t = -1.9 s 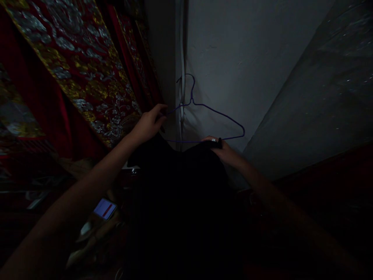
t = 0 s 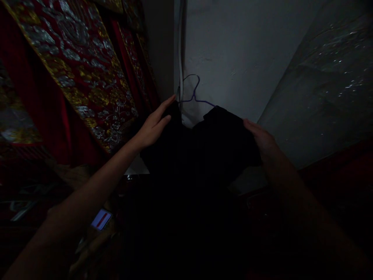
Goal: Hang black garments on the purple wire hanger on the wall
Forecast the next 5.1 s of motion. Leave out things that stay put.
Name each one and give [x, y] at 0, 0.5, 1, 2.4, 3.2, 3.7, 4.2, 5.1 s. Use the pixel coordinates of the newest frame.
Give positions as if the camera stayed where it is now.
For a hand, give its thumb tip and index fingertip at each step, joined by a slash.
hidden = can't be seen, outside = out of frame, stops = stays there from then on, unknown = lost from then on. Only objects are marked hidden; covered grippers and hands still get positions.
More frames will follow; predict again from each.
black garment: [189, 179] [168, 208] hidden [182, 186] [179, 190] [178, 191] [179, 195] [181, 216]
purple wire hanger: [194, 105] [162, 144] hidden [177, 120] stops
left hand: [170, 116]/[175, 104] [173, 151]/[173, 142] unknown
right hand: [241, 120]/[231, 123] [194, 219]/[179, 204] [188, 174]/[178, 176] [182, 189]/[183, 198] [182, 129]/[179, 139] [182, 136]/[180, 147] [182, 175]/[179, 186] [191, 157]/[190, 161]

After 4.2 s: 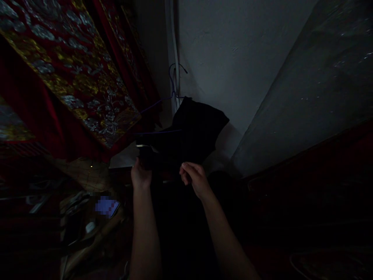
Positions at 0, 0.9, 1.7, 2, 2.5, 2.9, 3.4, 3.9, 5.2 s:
black garment: [181, 183] [183, 201] [183, 193] [183, 187] [189, 173] [186, 173] [166, 179] [178, 176] [178, 174]
purple wire hanger: [176, 107] [176, 107] [188, 109] [183, 106] [178, 99] [175, 99] [143, 109] [186, 104] [179, 95]
left hand: [139, 154]/[142, 155] [182, 172]/[187, 172] [151, 135]/[150, 139] [157, 117]/[163, 113] [150, 106]/[156, 106] [154, 106]/[158, 106] [154, 101]/[161, 103] unknown
right hand: [182, 163]/[180, 174] [191, 145]/[190, 149] [202, 132]/[201, 133] [215, 120]/[211, 111] unknown

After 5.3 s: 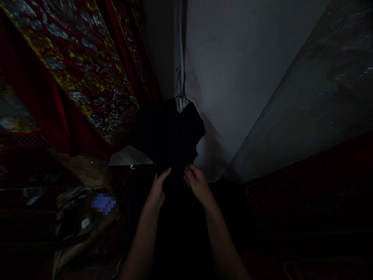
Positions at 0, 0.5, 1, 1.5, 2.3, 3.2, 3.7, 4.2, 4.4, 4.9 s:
black garment: [177, 175] [181, 170] [177, 175] [177, 174] [179, 197] [175, 185] [182, 186] [180, 186] [183, 182] [189, 177]
purple wire hanger: [182, 97] [182, 97] [182, 97] [182, 97] [182, 97] [182, 97] [186, 104] [189, 110] [185, 106] [183, 99]
left hand: [171, 167]/[170, 166] [184, 179]/[186, 180] [177, 152]/[179, 142] [158, 110]/[161, 111] [162, 156]/[165, 158] [156, 161]/[159, 163] unknown
right hand: [184, 167]/[184, 174] [181, 163]/[182, 171] [185, 115]/[185, 122] [184, 143]/[184, 147] [190, 163]/[190, 166] [197, 127]/[200, 133] [207, 127]/[213, 134] [199, 132]/[201, 139] [220, 124]/[223, 112] unknown

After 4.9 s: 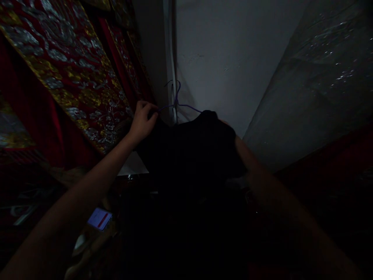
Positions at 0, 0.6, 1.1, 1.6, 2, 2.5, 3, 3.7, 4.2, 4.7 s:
black garment: [186, 187] [185, 184] [174, 198] [165, 180] [175, 184] [177, 184] [174, 185] [176, 184] [176, 185] [171, 191]
purple wire hanger: [177, 111] [178, 110] [164, 135] [158, 114] [176, 113] stops
left hand: [156, 114]/[158, 110] [153, 115]/[154, 118] [170, 123]/[173, 131] [159, 100]/[157, 107] [177, 105]/[176, 113] [166, 182]/[167, 175] [183, 189]/[184, 191] [175, 133]/[179, 133] [174, 130]/[175, 131] [132, 167]/[134, 165]

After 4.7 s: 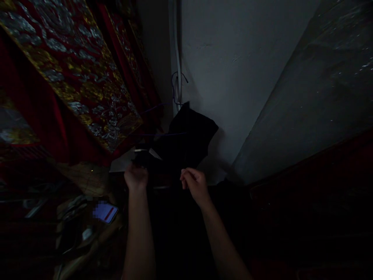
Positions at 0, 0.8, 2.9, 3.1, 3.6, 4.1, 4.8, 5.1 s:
black garment: [175, 187] [185, 214] [186, 178] [193, 168] [183, 191] [180, 174] [180, 179] [180, 180]
purple wire hanger: [174, 114] [174, 114] [176, 104] [166, 101] [182, 135] [199, 104] [185, 107] [185, 107]
left hand: [135, 163]/[138, 161] [176, 173]/[181, 173] [155, 115]/[158, 113] [156, 109]/[155, 113] [178, 138]/[183, 138] [149, 145]/[163, 145] [177, 171]/[176, 172] [165, 170]/[161, 167]
right hand: [182, 168]/[182, 179] [186, 162]/[178, 163] [263, 95]/[228, 112] [271, 85]/[224, 110] [175, 161]/[179, 129] [206, 132]/[218, 109] [185, 177]/[188, 189] [190, 178]/[192, 192]

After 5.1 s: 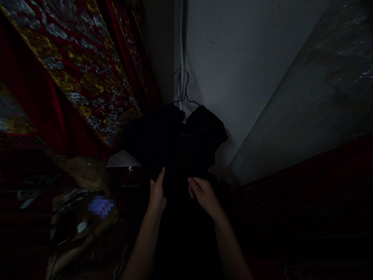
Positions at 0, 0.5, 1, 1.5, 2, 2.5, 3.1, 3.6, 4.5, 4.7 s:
black garment: [178, 177] [180, 178] [184, 178] [183, 176] [184, 175] [184, 174] [178, 196] [180, 210] [180, 192] [173, 196]
purple wire hanger: [186, 107] [186, 107] [186, 107] [186, 107] [186, 107] [186, 107] [186, 107] [186, 107] [197, 113] [196, 114]
left hand: [164, 167]/[160, 164] [162, 170]/[158, 167] [186, 186]/[187, 183] [191, 189]/[192, 194] [188, 121]/[192, 116] [156, 99]/[156, 101] [143, 155]/[147, 159] [176, 159]/[175, 144] [147, 126]/[152, 130] [158, 121]/[168, 115]
right hand: [188, 176]/[189, 190] [189, 180]/[187, 188] [186, 181]/[186, 190] [197, 119]/[198, 126] [196, 118]/[194, 123] [191, 139]/[190, 143] [199, 169]/[199, 173] [181, 165]/[176, 166] [201, 132]/[206, 139] [196, 136]/[197, 139]

